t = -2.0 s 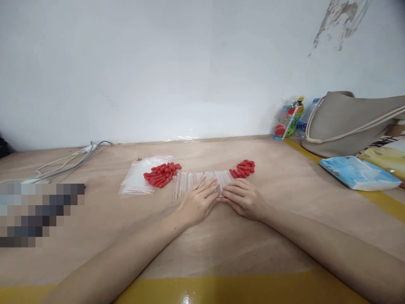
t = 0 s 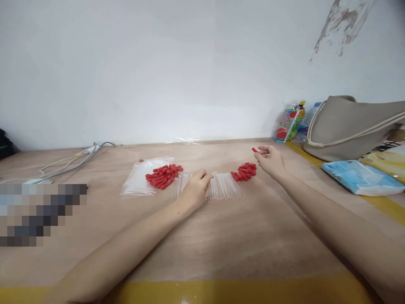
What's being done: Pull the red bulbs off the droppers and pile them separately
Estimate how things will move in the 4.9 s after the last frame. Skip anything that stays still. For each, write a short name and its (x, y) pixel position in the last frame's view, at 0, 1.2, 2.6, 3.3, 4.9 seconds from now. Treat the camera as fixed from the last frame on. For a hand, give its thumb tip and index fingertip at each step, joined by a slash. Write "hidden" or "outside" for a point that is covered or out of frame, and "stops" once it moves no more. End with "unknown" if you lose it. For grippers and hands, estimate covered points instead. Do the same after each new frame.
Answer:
left hand: (208, 180)/(214, 179) (189, 205)/(194, 195) (162, 215)/(166, 208) (63, 221)/(38, 212) (63, 218)/(49, 211)
right hand: (255, 153)/(257, 149) (254, 161)/(253, 164) (255, 203)/(247, 191) stops

